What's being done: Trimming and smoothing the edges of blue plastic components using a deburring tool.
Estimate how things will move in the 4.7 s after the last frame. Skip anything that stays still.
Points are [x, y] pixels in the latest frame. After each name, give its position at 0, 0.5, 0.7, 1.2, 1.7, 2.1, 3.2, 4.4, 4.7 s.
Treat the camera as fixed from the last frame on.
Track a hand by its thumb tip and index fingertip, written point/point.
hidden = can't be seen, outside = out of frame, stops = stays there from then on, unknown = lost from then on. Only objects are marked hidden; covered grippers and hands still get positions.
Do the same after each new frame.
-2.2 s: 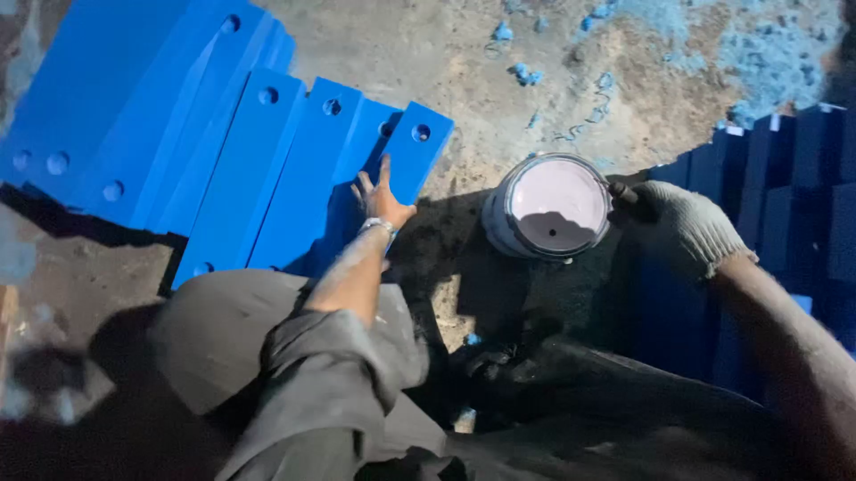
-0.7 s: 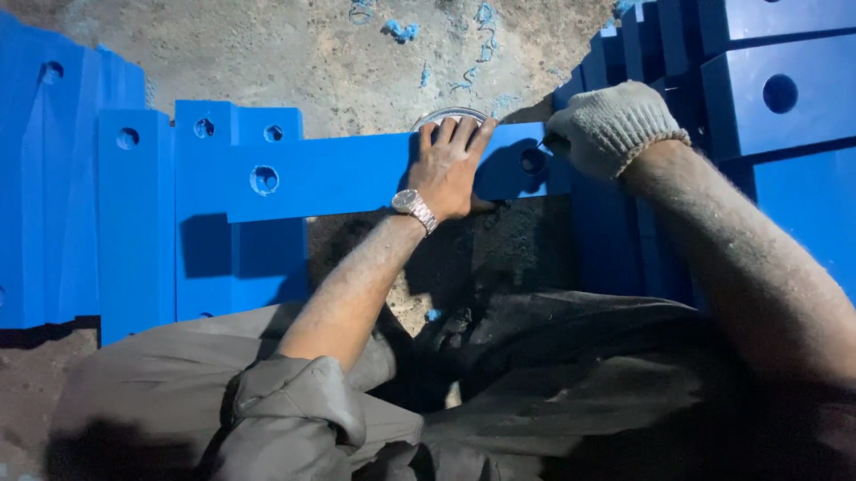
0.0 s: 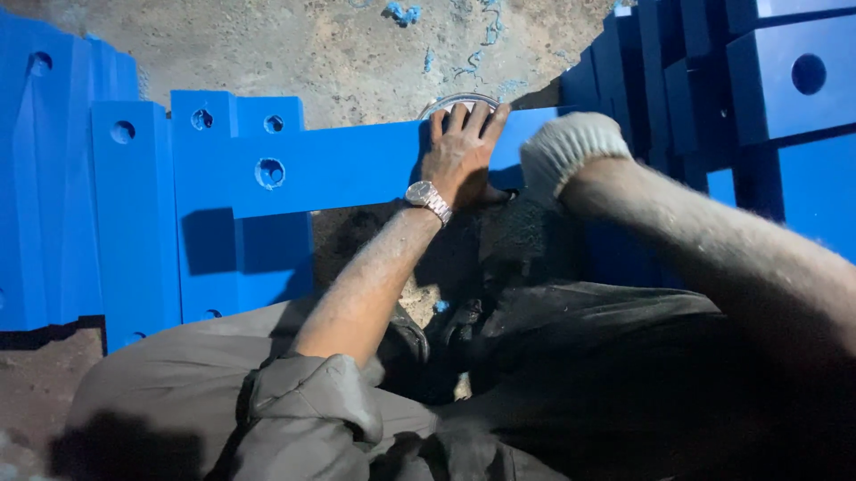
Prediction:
deburring tool: [558, 133] [563, 128] [566, 148] [557, 114] [558, 127] [562, 138] [561, 154] [569, 164] [599, 121]
blue plastic plate with two holes: [399, 163] [412, 161] [408, 160] [435, 173] [417, 189] [410, 194] [394, 181] [405, 179] [411, 190]
left hand: [488, 145]/[503, 103] [495, 166]/[512, 102] [477, 140]/[509, 100] [482, 190]/[487, 174] [470, 209]/[473, 138] [464, 203]/[468, 126] [460, 191]/[481, 121] [468, 177]/[493, 116] [430, 236]/[462, 134]
right hand: [555, 179]/[563, 179] [577, 116]/[597, 129] [584, 143]/[607, 144] [572, 124]/[574, 116] [564, 134]/[558, 124] [578, 142]/[565, 131] [564, 159]/[584, 159] [572, 166]/[579, 161] [628, 139]/[617, 120]

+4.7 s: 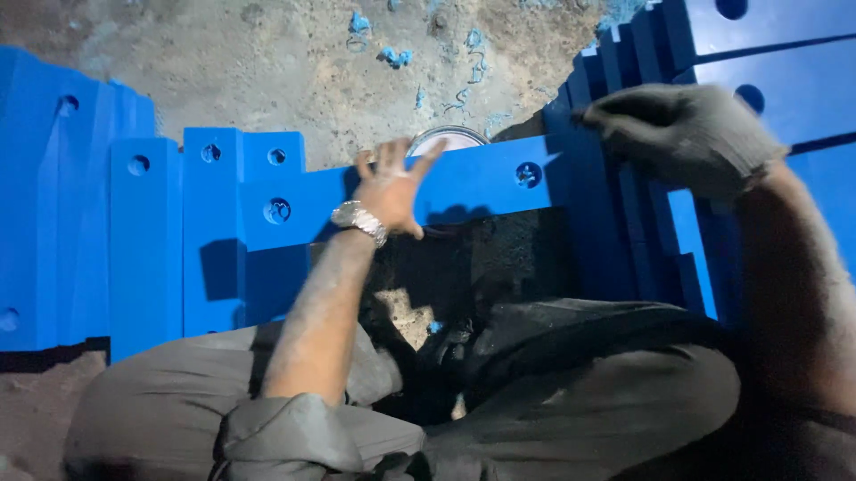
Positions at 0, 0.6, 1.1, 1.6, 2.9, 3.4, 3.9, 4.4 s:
deburring tool: [586, 118] outside outside outside [476, 159] [464, 177] [473, 163] [486, 123]
blue plastic plate with two holes: [404, 192] [594, 206] outside outside hidden hidden hidden [702, 220]
blue plastic plate with two holes: [213, 240] [213, 240] [213, 240] [213, 240] [213, 240] [169, 265] [216, 255] [236, 239]
left hand: [424, 238]/[453, 135] [503, 276]/[556, 156] [807, 220]/[855, 181] [695, 204]/[669, 160] [298, 215]/[255, 216] [246, 231]/[173, 236] [291, 217]/[211, 201] [330, 223]/[315, 134]
right hand: [615, 134]/[604, 116] outside outside outside [495, 177]/[473, 148] [479, 191]/[465, 174] [488, 177]/[475, 159] [487, 135]/[481, 120]

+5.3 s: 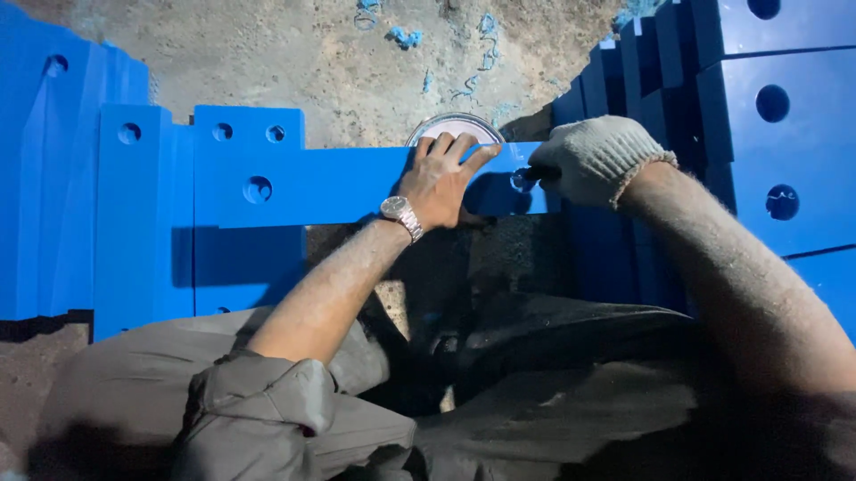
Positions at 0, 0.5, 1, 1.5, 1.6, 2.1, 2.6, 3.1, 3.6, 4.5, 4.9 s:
deburring tool: [539, 174] [532, 173] [527, 177] [544, 154] [554, 156] [560, 141] [566, 125] [572, 108] [574, 116] [564, 146] [570, 148]
blue plastic plate with two holes: [391, 184] [389, 179] [387, 179] [390, 179] [390, 179] [396, 177] [408, 169] [406, 174] [450, 185] [409, 172] [410, 169]
left hand: [452, 204]/[497, 147] [463, 178]/[501, 125] [461, 169]/[502, 124] [480, 213]/[500, 128] [460, 196]/[499, 130] [468, 168]/[505, 128] [487, 188]/[512, 120] [478, 200]/[491, 154] [484, 206]/[476, 115] [465, 203]/[485, 124] [466, 189]/[494, 120]
right hand: [553, 172]/[533, 163] [553, 178]/[554, 173] [541, 181]/[546, 172] [549, 156]/[557, 151] [556, 155]/[559, 155] [554, 203]/[560, 202] [540, 157]/[558, 156] [575, 116]/[587, 111] [584, 121]/[589, 107] [568, 150]/[574, 141] [577, 184]/[584, 185]

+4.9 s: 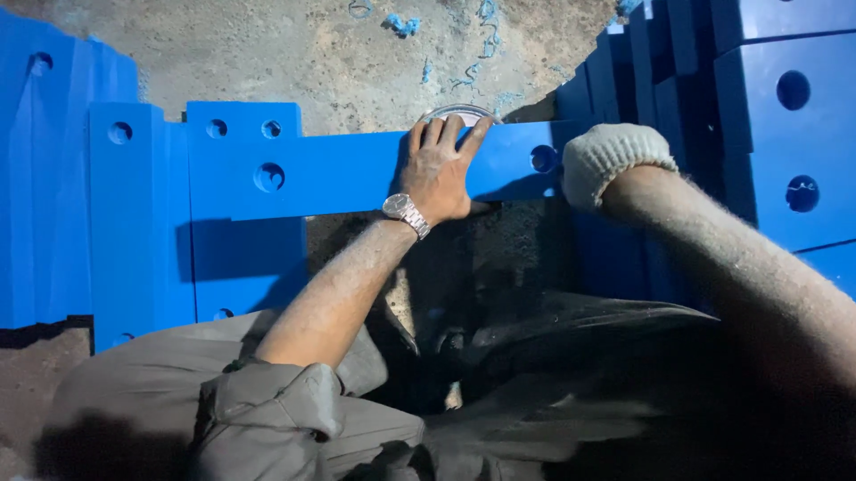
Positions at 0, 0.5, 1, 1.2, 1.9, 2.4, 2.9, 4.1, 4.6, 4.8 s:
deburring tool: [565, 142] [573, 144] [580, 146] [591, 96] outside outside outside [820, 170] [458, 165] [449, 164]
blue plastic plate with two holes: [404, 170] [416, 163] [417, 173] [417, 178] [617, 191] [770, 247] outside [853, 269] stops
left hand: [463, 187]/[488, 118] [469, 157]/[503, 117] [469, 167]/[499, 119] [465, 218]/[491, 118] [612, 255]/[643, 141] [816, 292]/outside [717, 270]/[669, 225] [658, 248]/[639, 235] [332, 212]/[307, 213] [326, 220]/[272, 223]
right hand: [573, 177]/[581, 179] [555, 160]/[561, 161] [586, 142]/[608, 140] [611, 103]/[620, 91] outside outside outside [846, 191]/[853, 173] [461, 189]/[481, 171] [448, 179]/[469, 168]

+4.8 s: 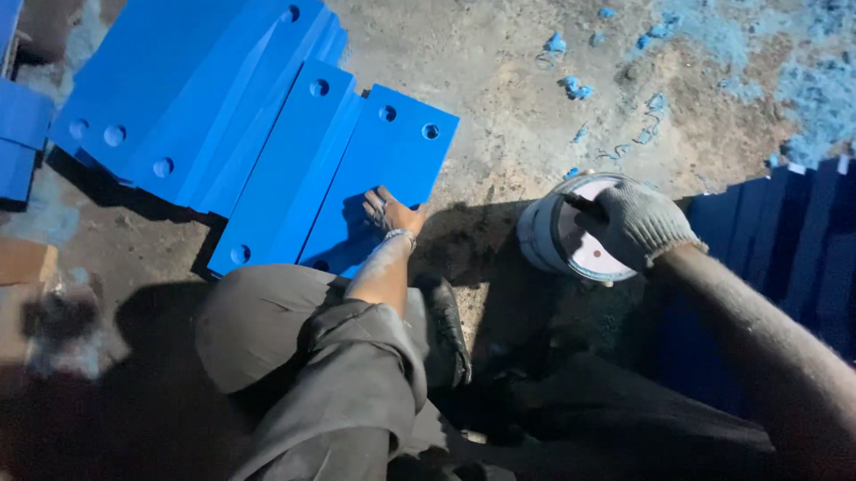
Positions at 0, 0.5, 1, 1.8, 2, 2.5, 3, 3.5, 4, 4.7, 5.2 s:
deburring tool: [583, 204] [605, 200] [607, 197] [730, 174] [701, 210] [693, 217] [690, 211] [694, 225] [677, 248] [714, 221] [744, 199]
blue plastic plate with two holes: [401, 203] [407, 192] [441, 193] [541, 198] [546, 198] [548, 193] [544, 192] [541, 191] [543, 189] [548, 191] [553, 197]
left hand: [424, 204]/[379, 186] [458, 178]/[434, 136] [475, 184]/[446, 131] [541, 241]/[605, 188] [551, 245]/[630, 202] [569, 210]/[635, 195] [585, 232]/[632, 195] [593, 201]/[646, 200] [589, 203]/[653, 201] [575, 194]/[634, 180] [585, 233]/[637, 217]
right hand: [578, 217]/[599, 216] [603, 221]/[621, 218] [605, 217]/[608, 194] [731, 180]/[732, 169] [741, 219]/[740, 217] [686, 227]/[693, 211] [697, 217]/[704, 207] [695, 232]/[711, 233] [693, 257]/[704, 264] [696, 206]/[720, 231] [743, 208]/[756, 217]

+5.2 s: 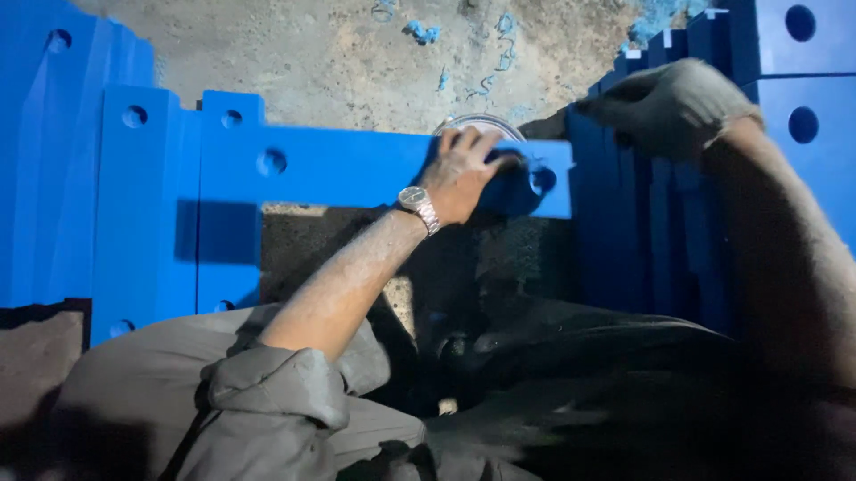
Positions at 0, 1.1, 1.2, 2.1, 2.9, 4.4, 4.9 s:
deburring tool: [588, 107] [578, 143] [578, 142] hidden [611, 121] outside outside
blue plastic plate with two holes: [407, 171] [416, 181] [418, 182] [425, 180] [427, 194] outside outside
left hand: [475, 188]/[513, 156] [491, 192]/[499, 141] [470, 188]/[506, 132] [483, 159]/[521, 124] [477, 230]/[512, 143] [855, 273]/outside [813, 323]/[845, 256]
right hand: [588, 116]/[607, 120] [596, 147]/[597, 135] [591, 145]/[593, 135] [568, 183]/[575, 178] [618, 131]/[638, 128] outside outside

